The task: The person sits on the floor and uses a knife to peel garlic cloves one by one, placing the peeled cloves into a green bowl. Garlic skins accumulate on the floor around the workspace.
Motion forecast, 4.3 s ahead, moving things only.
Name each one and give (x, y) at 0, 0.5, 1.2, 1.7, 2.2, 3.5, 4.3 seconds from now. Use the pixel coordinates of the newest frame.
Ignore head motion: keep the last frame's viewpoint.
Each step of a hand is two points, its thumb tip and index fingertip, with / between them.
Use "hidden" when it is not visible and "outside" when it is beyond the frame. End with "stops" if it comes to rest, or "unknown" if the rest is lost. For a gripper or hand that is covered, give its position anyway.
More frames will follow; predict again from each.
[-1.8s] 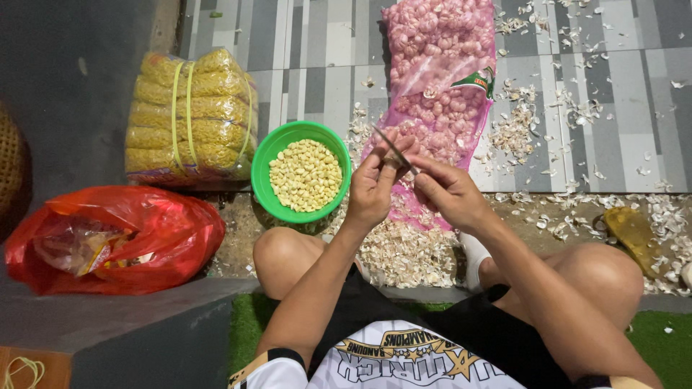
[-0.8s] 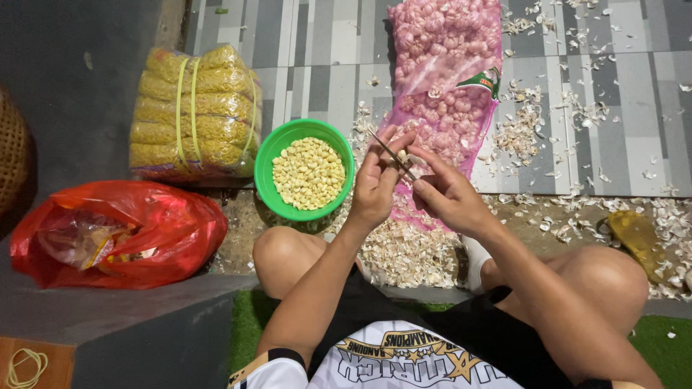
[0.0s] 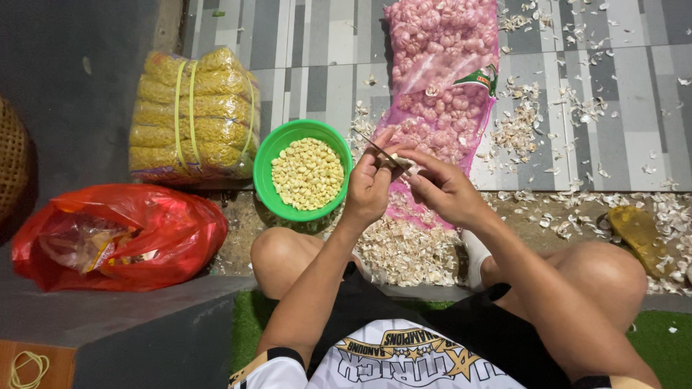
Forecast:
garlic clove: (394, 159) (392, 161) (370, 146) (368, 146) (370, 146) (360, 143) (364, 144)
left hand: (388, 163)/(392, 130) (391, 165)/(389, 138) (373, 154)/(360, 127) (371, 153)/(363, 128) (373, 153)/(369, 136) (361, 152)/(354, 139) (363, 151)/(358, 137)

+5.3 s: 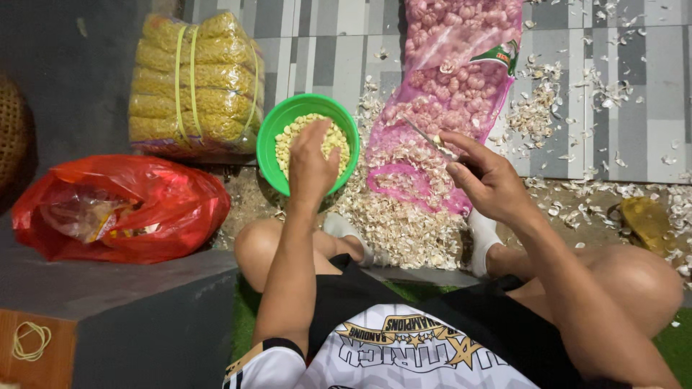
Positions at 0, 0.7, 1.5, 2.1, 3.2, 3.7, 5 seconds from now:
small knife with brown handle: (439, 146) (425, 156) (447, 145) (464, 138) (500, 164) (444, 157) (423, 163)
garlic clove: hidden (412, 152) (449, 151) hidden hidden hidden hidden
left hand: (338, 145)/(332, 123) (412, 160)/(414, 147) (447, 160)/(454, 151) (457, 146)/(461, 135) (495, 176)/(499, 176) (438, 151)/(440, 154) (418, 159)/(419, 160)
right hand: (448, 171)/(440, 138) (437, 172)/(418, 154) (472, 174)/(455, 144) (483, 160)/(472, 131) (506, 200)/(522, 159) (550, 333)/(564, 320) (486, 345)/(475, 339)

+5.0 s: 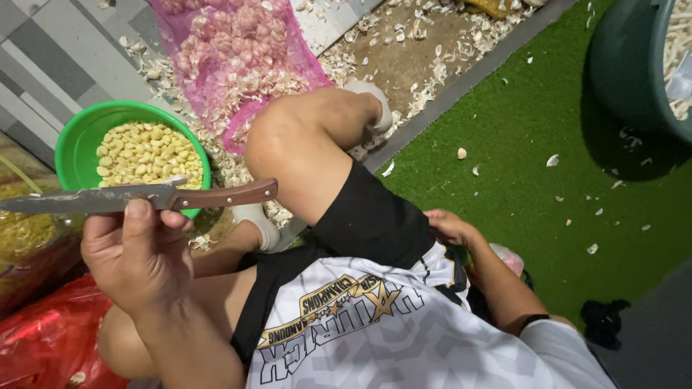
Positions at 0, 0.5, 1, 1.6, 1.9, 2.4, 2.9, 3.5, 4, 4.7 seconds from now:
small knife with brown handle: (151, 198) (153, 207) (192, 188) (147, 137) (141, 142) (208, 149) (188, 142) (186, 141) (180, 142) (175, 140)
left hand: (137, 201)/(142, 199) (143, 213)/(143, 208) (197, 198)/(198, 186) (153, 149)/(154, 143) (147, 149)/(145, 145) (207, 152)/(214, 141) (190, 150)/(194, 138) (190, 148)/(193, 136) (182, 149)/(187, 143) (177, 147)/(179, 142)
right hand: (416, 217)/(407, 217) (417, 220)/(414, 217) (325, 169)/(286, 102) (301, 198)/(299, 194) (298, 207)/(294, 203) (316, 189)/(303, 168) (281, 207)/(283, 202) (289, 203)/(291, 199) (286, 194)/(288, 190) (292, 156)/(292, 152)

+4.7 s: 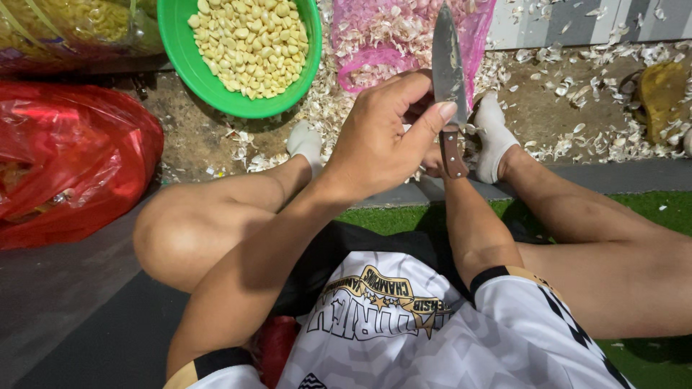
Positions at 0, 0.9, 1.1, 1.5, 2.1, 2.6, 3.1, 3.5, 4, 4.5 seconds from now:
small knife with brown handle: (450, 97) (497, 63) (484, 64) (456, 96) (447, 96) (453, 94) (457, 85) (458, 91) (452, 92) (491, 82)
garlic clove: hidden (448, 83) (457, 78) (437, 76) (427, 104) (446, 109) (440, 95) (446, 97) (441, 98) (442, 93)
left hand: (449, 108)/(447, 101) (457, 88)/(463, 69) (454, 87)/(461, 65) (434, 85)/(438, 61) (435, 89)/(423, 82) (442, 105)/(431, 102) (438, 93)/(430, 82) (440, 101)/(431, 97) (435, 100)/(444, 83) (439, 107)/(444, 69)
right hand: (403, 130)/(403, 125) (484, 110)/(488, 59) (492, 123)/(490, 74) (460, 137)/(464, 78) (449, 136)/(465, 80) (459, 135)/(457, 88) (461, 135)/(462, 83) (461, 134)/(460, 87) (468, 143)/(462, 100) (494, 120)/(491, 71)

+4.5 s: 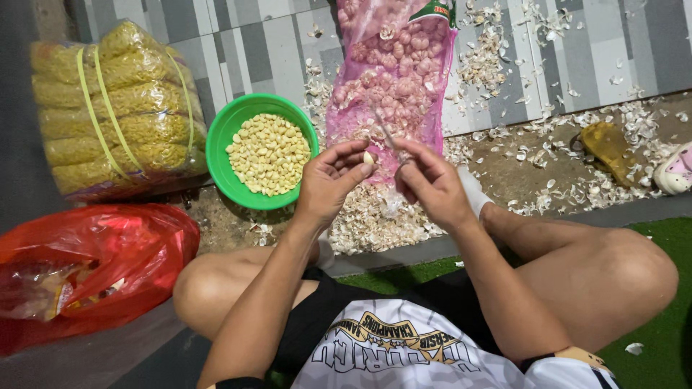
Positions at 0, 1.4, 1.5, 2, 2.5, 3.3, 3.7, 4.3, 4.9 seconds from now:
small knife with brown handle: (395, 148) (377, 152) (376, 152) (377, 151) (373, 152) (377, 154) (369, 157) (371, 156) (372, 161)
right hand: (403, 168)/(395, 143) (393, 175)/(378, 154) (392, 176)/(378, 154) (390, 175)/(377, 152) (388, 177)/(375, 152) (393, 176)/(380, 149) (384, 181)/(373, 151) stops

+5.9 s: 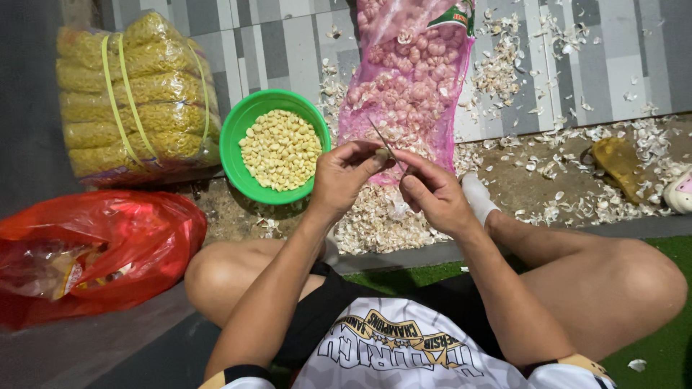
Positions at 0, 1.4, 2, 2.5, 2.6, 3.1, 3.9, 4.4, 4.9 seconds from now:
small knife with brown handle: (395, 159) (457, 172) (463, 156) (463, 152) (462, 152) (454, 125) (397, 139) (368, 126) (371, 123)
whole garlic bulb: hidden hidden hidden hidden hidden (394, 173) (382, 128) (362, 129) (368, 138)
left hand: (380, 159)/(383, 148) (387, 160)/(385, 164) (414, 149)/(411, 149) (422, 167)/(420, 153) (416, 159)/(414, 150) (399, 176)/(400, 162) (381, 139)/(384, 103) (366, 134)/(366, 111) (369, 140)/(374, 115)
right hand: (406, 181)/(396, 152) (466, 189)/(464, 166) (477, 174)/(475, 152) (476, 170)/(474, 150) (475, 169)/(474, 149) (461, 143)/(461, 118) (401, 156)/(390, 114) (384, 151)/(375, 108) (388, 144)/(369, 116)

